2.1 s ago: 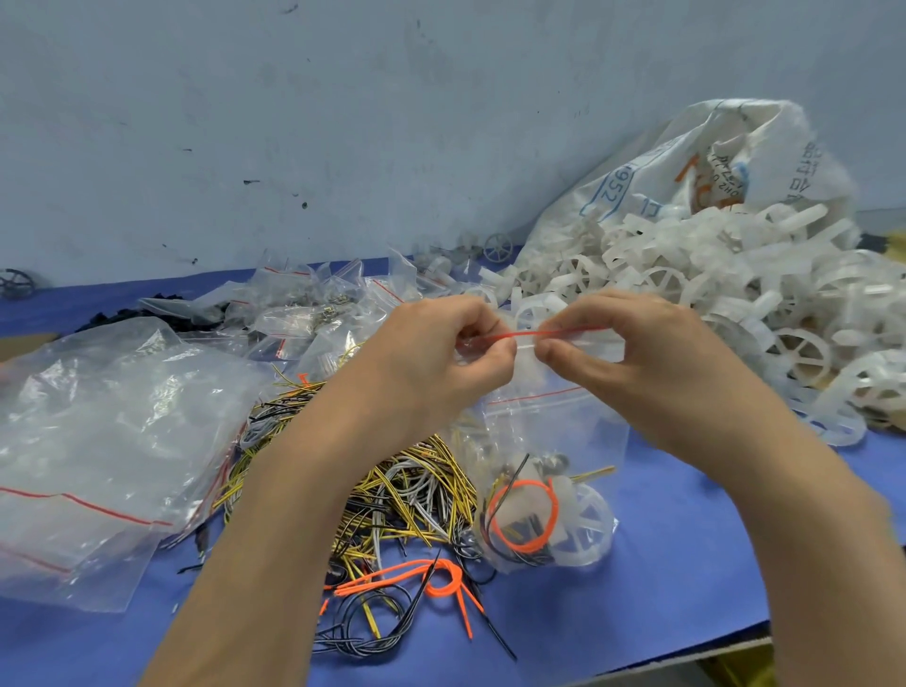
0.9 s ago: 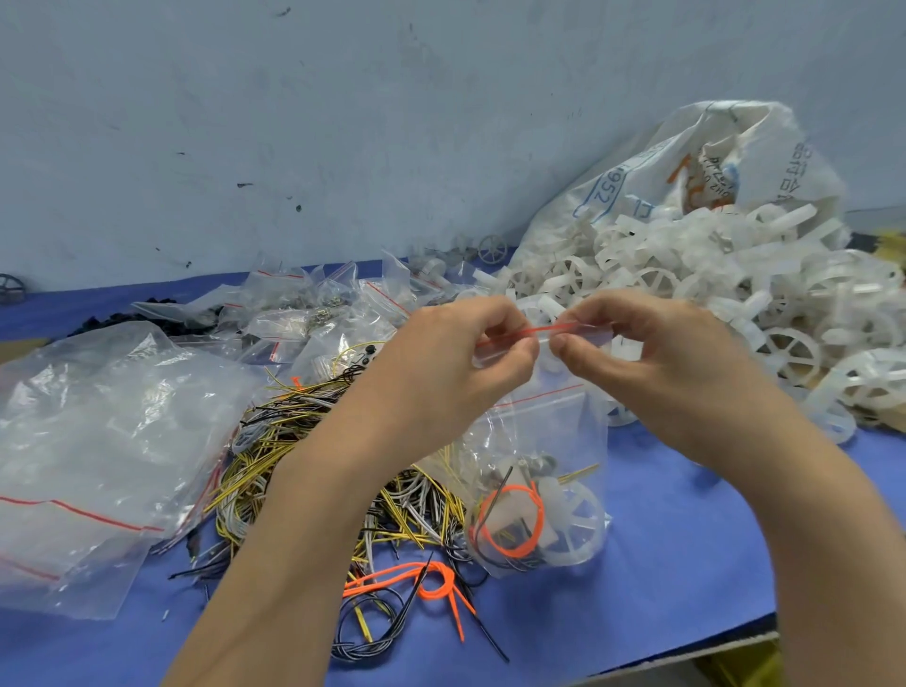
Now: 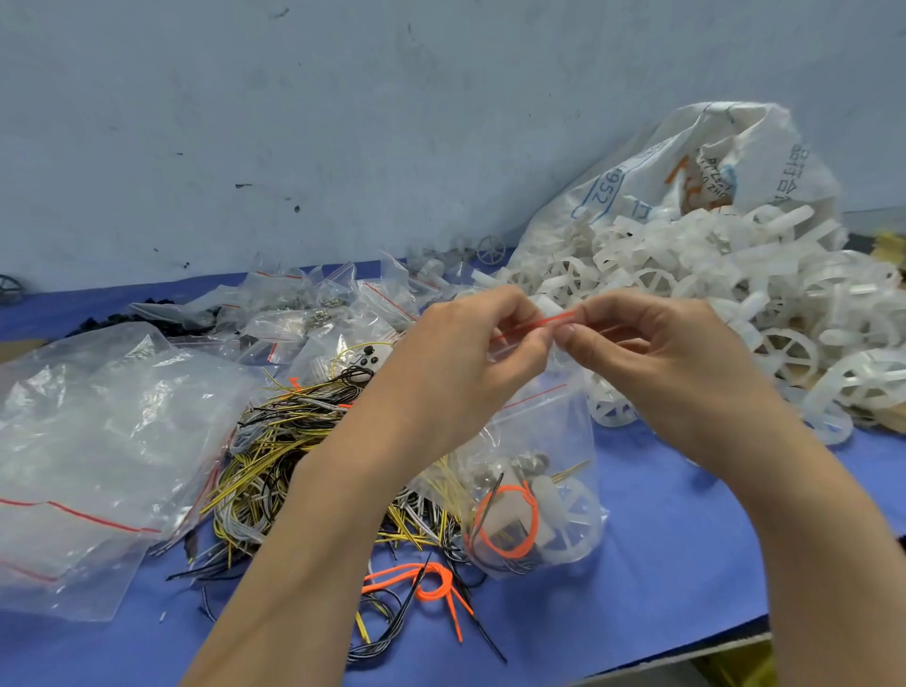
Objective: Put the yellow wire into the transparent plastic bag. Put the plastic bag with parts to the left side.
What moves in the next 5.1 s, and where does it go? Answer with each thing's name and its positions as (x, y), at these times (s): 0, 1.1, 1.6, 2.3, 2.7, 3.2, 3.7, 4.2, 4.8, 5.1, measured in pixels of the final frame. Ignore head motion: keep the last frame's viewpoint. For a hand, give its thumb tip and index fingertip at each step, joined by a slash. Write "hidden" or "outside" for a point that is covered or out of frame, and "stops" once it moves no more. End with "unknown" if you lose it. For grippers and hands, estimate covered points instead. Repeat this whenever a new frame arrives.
clear zip bag filled with parts: (529, 453) (528, 457) (561, 431) (535, 432) (530, 429) (539, 424) (390, 342) outside outside outside
left hand: (551, 332)/(546, 341) (550, 317)/(534, 335) (522, 380)/(503, 396) (477, 414)/(406, 447) (423, 360)/(398, 425) (505, 421)/(535, 435) (378, 330)/(415, 349) outside outside outside
right hand: (551, 332)/(545, 333) (547, 299)/(537, 316) (620, 282)/(605, 290) (608, 288)/(595, 294) (601, 278)/(591, 299) (615, 293)/(596, 307) (442, 379)/(416, 359) (52, 358)/(20, 384) (26, 415)/(24, 397) (38, 526)/(68, 473)

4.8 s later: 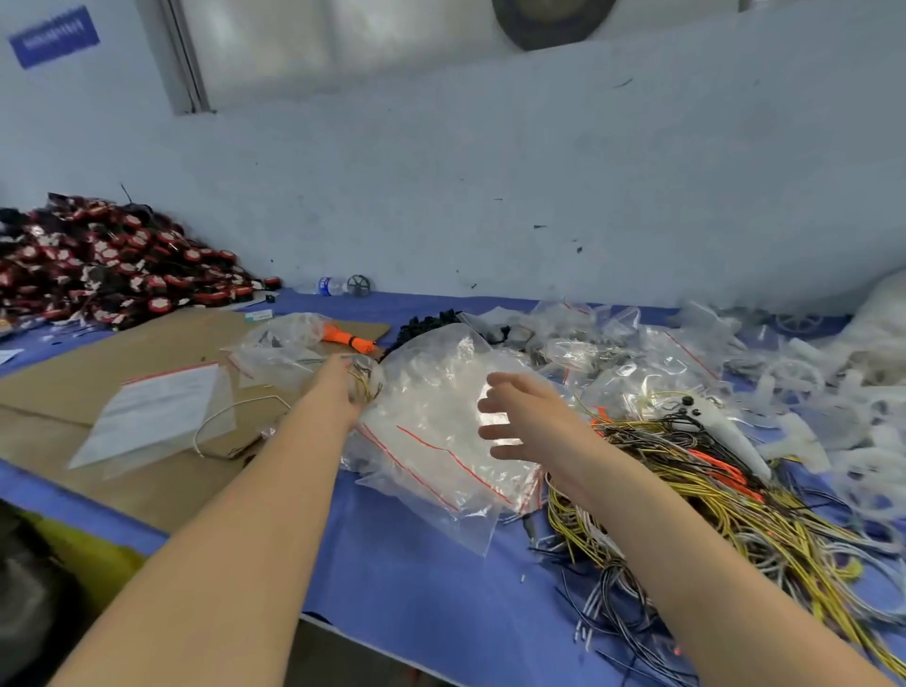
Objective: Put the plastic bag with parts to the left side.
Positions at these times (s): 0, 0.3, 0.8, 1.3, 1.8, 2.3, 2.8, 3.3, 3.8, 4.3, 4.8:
clear zip bag filled with parts: (354, 390) (301, 412) (319, 416) (319, 416) hidden hidden hidden hidden hidden hidden hidden
clear zip bag with red seal: (460, 411) (460, 411) (466, 398) outside outside outside outside outside stops
white plastic wheel: hidden hidden hidden hidden hidden outside outside outside outside outside (833, 479)
left hand: (355, 362)/(367, 363) (349, 378)/(343, 389) (449, 389)/(438, 375) outside outside (880, 543)/outside outside/(900, 517) outside/(889, 489) outside outside (781, 458)/(791, 477)
right hand: (491, 391)/(480, 376) (457, 469)/(466, 436) (481, 390)/(486, 397) outside outside outside/(875, 494) outside/(877, 525) outside outside outside (890, 605)/outside

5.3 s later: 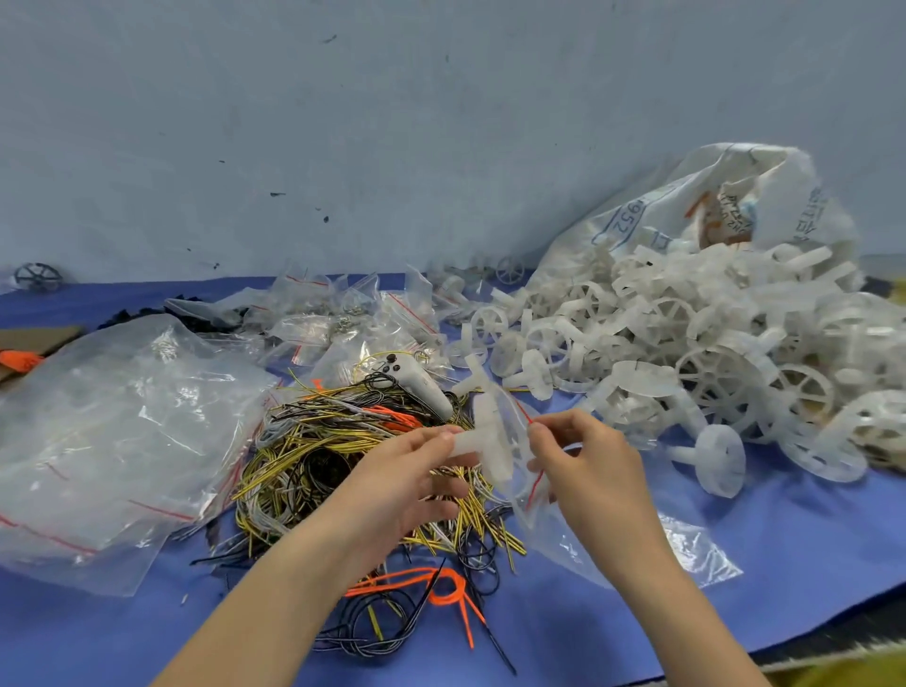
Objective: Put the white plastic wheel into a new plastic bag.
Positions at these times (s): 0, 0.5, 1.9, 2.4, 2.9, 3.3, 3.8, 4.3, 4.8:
clear zip bag with red seal: (587, 503) (585, 500) (633, 471) (612, 471) (608, 480) (632, 486) (645, 471) (628, 470) (631, 486)
white plastic wheel: (488, 436) hidden (642, 518) (632, 519) (632, 519) (651, 527) (666, 525) (657, 533) (655, 533)
white plastic wheel: hidden hidden hidden (540, 298) (576, 421) (619, 470) (637, 471) hidden hidden
white plastic wheel: hidden hidden hidden (490, 379) (490, 379) (502, 362) (523, 333) (556, 287) (605, 370)
left hand: (454, 436)/(467, 433) (523, 463)/(514, 444) (536, 389)/(523, 367) (510, 288)/(514, 304) (567, 414)/(554, 403) (577, 367)/(591, 365) (503, 379)/(497, 383) (528, 295)/(517, 284) (597, 379)/(592, 368)
right hand: (535, 427)/(526, 433) (533, 413)/(528, 420) (640, 387)/(636, 397) (620, 390)/(615, 400) (617, 382)/(610, 391) (623, 376)/(619, 386) (645, 368)/(639, 380) (621, 373)/(616, 384) (628, 370)/(619, 377)

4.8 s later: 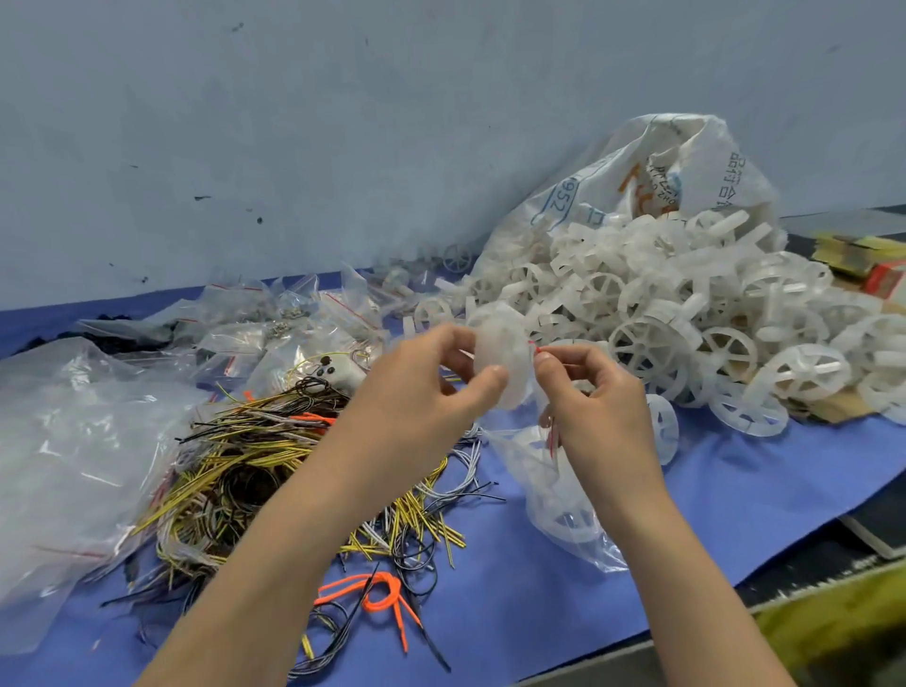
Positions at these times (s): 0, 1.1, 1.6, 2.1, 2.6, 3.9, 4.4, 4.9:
clear zip bag with red seal: (549, 467) (563, 413) (529, 439) (568, 442) (591, 438) (544, 446) (545, 438) (586, 427)
white plastic wheel: (501, 354) (552, 456) hidden hidden hidden hidden hidden hidden
white plastic wheel: hidden hidden hidden hidden (580, 378) (487, 329) (502, 380) (428, 392)
left hand: (503, 364)/(500, 352) (533, 375)/(522, 379) (464, 346)/(466, 374) (508, 392)/(514, 380) (558, 366)/(561, 355) (465, 292)/(467, 323) (487, 328)/(489, 357) (404, 375)/(418, 393)
right hand: (541, 350)/(533, 359) (628, 277)/(618, 278) (501, 331)/(498, 345) (578, 349)/(574, 362) (631, 349)/(626, 357) (555, 348)/(550, 360) (560, 335)/(554, 347) (631, 319)/(625, 326)

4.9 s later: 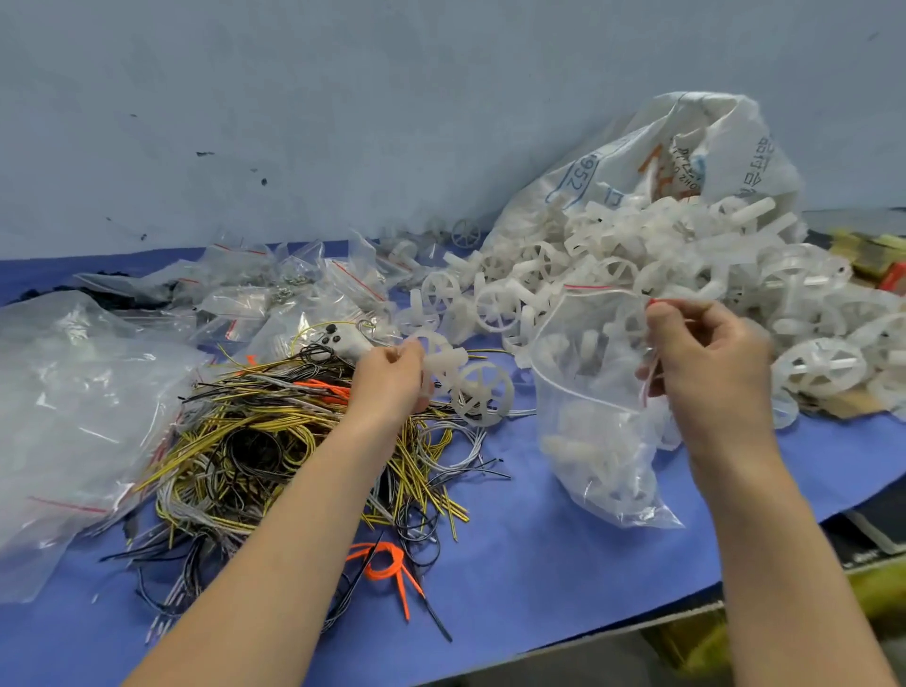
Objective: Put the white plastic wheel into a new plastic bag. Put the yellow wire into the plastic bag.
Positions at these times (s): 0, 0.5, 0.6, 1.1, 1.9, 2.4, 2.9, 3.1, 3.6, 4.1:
clear zip bag with red seal: (602, 408) (564, 427) (564, 435) (558, 442) (514, 440) (522, 447) (517, 448) stops
white plastic wheel: (437, 365) (480, 394) (490, 401) (547, 439) hidden hidden hidden hidden hidden hidden
looped yellow wire: hidden hidden hidden hidden hidden hidden hidden hidden (281, 364) (201, 292)
left hand: (414, 347)/(427, 366) (484, 354)/(524, 379) (505, 405)/(516, 427) (522, 412)/(490, 433) (479, 324)/(461, 334) (345, 253)/(364, 259) (265, 390)/(282, 386) (286, 461)/(319, 428) (269, 354)/(269, 357) (189, 297)/(206, 300)
right hand: (657, 299)/(651, 306) (549, 319)/(542, 328) (529, 330)/(526, 339) (597, 330)/(567, 351) (458, 355)/(471, 366) (464, 376)/(406, 367) (438, 382)/(417, 394) (438, 384)/(420, 393) (433, 383)/(416, 392) (432, 361)/(412, 364)

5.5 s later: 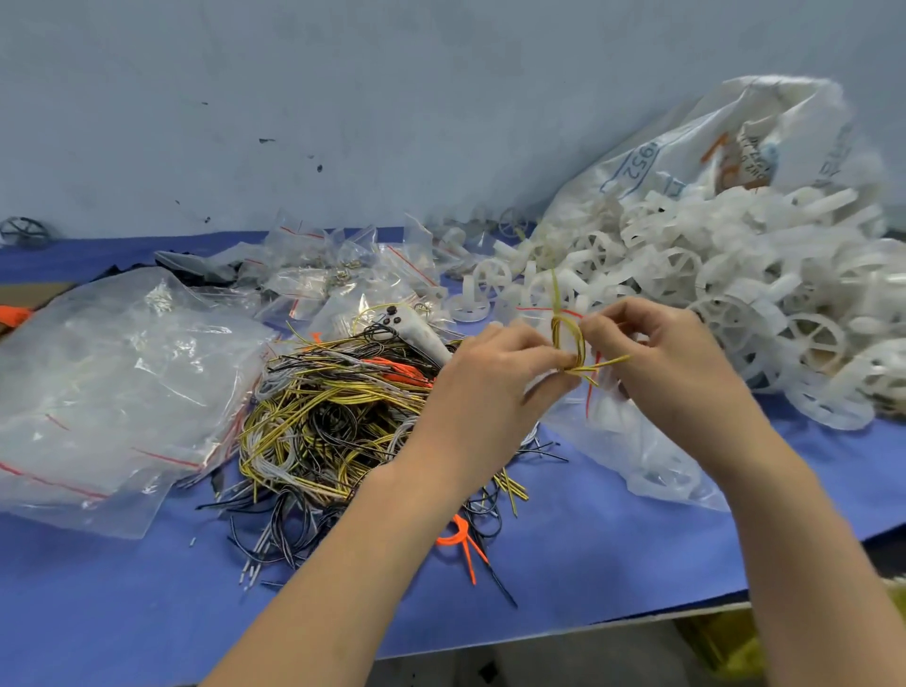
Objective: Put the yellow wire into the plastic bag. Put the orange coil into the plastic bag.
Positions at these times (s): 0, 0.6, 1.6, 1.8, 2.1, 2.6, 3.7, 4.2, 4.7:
clear zip bag with red seal: (623, 418) (647, 433) (628, 410) (625, 397) (614, 387) (620, 349) (567, 380) (575, 405) (565, 410)
looped yellow wire: (569, 344) (553, 321) (617, 446) (610, 433) (623, 419) (607, 398) (568, 409) (581, 447) hidden
orange wire coil: (453, 531) (453, 531) (453, 531) (453, 531) (453, 531) (453, 531) (359, 278) (536, 352) hidden
left hand: (573, 372)/(568, 361) (613, 401)/(603, 408) (602, 404)/(598, 413) (601, 369)/(555, 386) (549, 339)/(540, 346) (431, 380)/(441, 390) (351, 274)/(361, 287) (540, 325)/(550, 330) (556, 340)/(577, 324)
right hand: (582, 314)/(581, 341) (576, 331)/(581, 360) (606, 302)/(606, 327) (641, 278)/(640, 314) (641, 263)/(634, 299) (702, 199)/(685, 236) (576, 277)/(566, 296) (530, 315)/(525, 328) (518, 334)/(515, 342)

